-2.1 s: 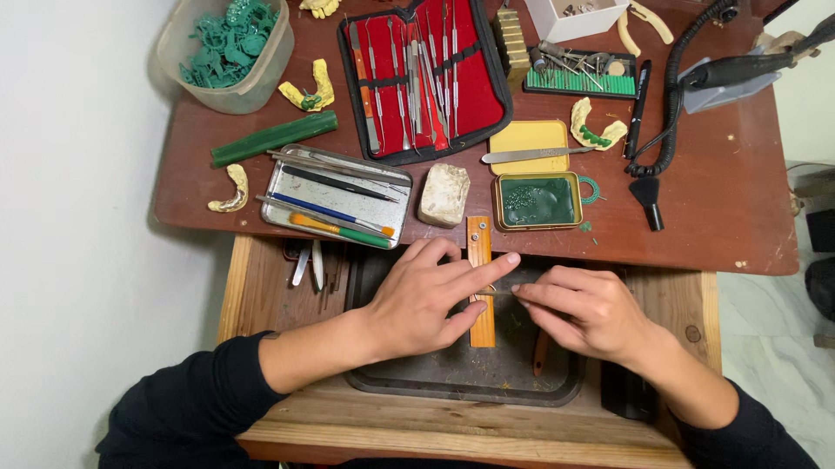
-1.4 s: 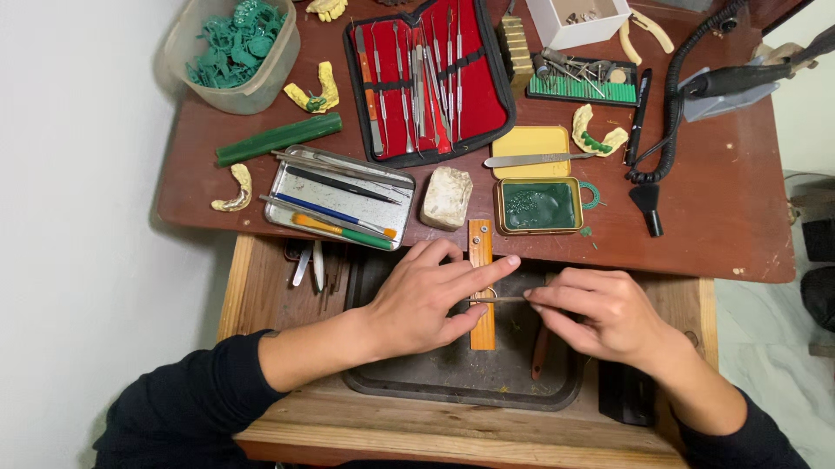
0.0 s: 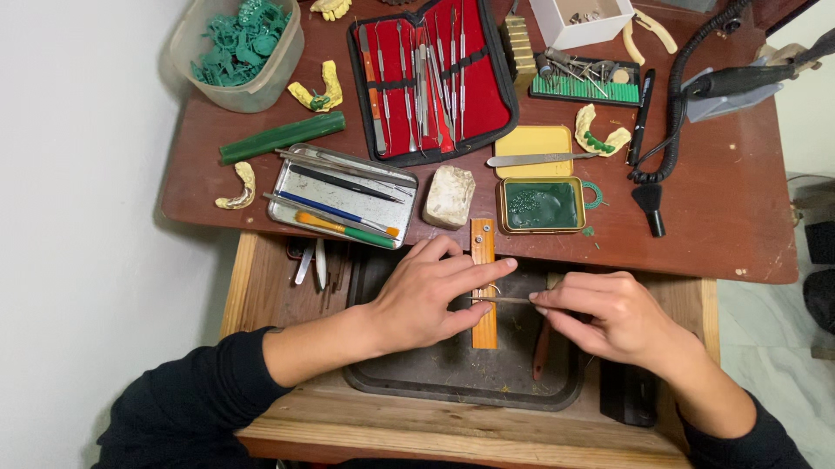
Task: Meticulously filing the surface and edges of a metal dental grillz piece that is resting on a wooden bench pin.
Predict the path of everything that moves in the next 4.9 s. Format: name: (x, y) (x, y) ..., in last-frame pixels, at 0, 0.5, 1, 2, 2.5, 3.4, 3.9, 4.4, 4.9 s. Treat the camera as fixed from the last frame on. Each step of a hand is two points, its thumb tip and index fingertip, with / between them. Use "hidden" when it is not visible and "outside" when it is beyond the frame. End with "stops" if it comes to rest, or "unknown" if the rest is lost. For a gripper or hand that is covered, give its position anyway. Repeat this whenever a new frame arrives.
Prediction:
thin metal needle file: (519, 301) (511, 298) (542, 288) (550, 287) (552, 265) (528, 286) (518, 291) (523, 289) (510, 281)
left hand: (486, 306)/(513, 263) (488, 304)/(515, 265) (481, 299)/(505, 262) (484, 298)/(482, 294) stops
right hand: (542, 309)/(536, 307) (533, 308)/(527, 307) (564, 295)/(559, 289) (575, 294)/(570, 288) (576, 274)/(573, 270) (547, 293)/(540, 293) (538, 298)/(529, 298) (539, 296)/(531, 295) (525, 286)/(517, 286)

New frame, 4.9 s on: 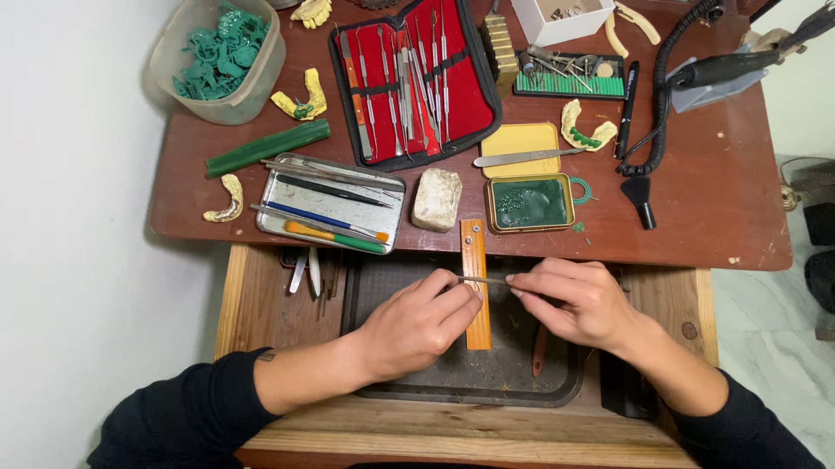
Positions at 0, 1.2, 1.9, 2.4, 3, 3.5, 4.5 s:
thin metal needle file: (501, 281) (500, 288) (508, 289) (531, 260) (517, 287) (516, 289) (502, 295)
left hand: (469, 313)/(476, 300) (470, 317)/(476, 303) (469, 314)/(475, 302) (457, 298)/(474, 295) (469, 297)/(490, 257) (469, 297)/(506, 259) (473, 297)/(504, 253)
right hand: (515, 287)/(508, 287) (518, 296)/(511, 296) (522, 292)/(515, 293) (546, 266)/(540, 266) (536, 289)/(532, 291) (536, 294)/(528, 294) (519, 301)/(510, 301)

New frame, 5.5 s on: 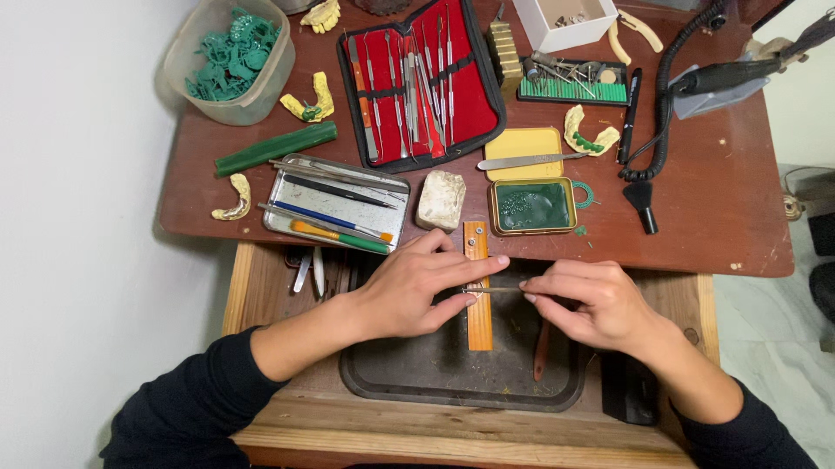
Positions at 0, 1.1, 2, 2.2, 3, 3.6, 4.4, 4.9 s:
left hand: (475, 297)/(507, 260) (474, 298)/(508, 259) (477, 305)/(499, 254) (476, 305)/(499, 251) (470, 304)/(496, 246) (470, 303)/(497, 250) (474, 303)/(507, 260) (471, 305)/(509, 254)

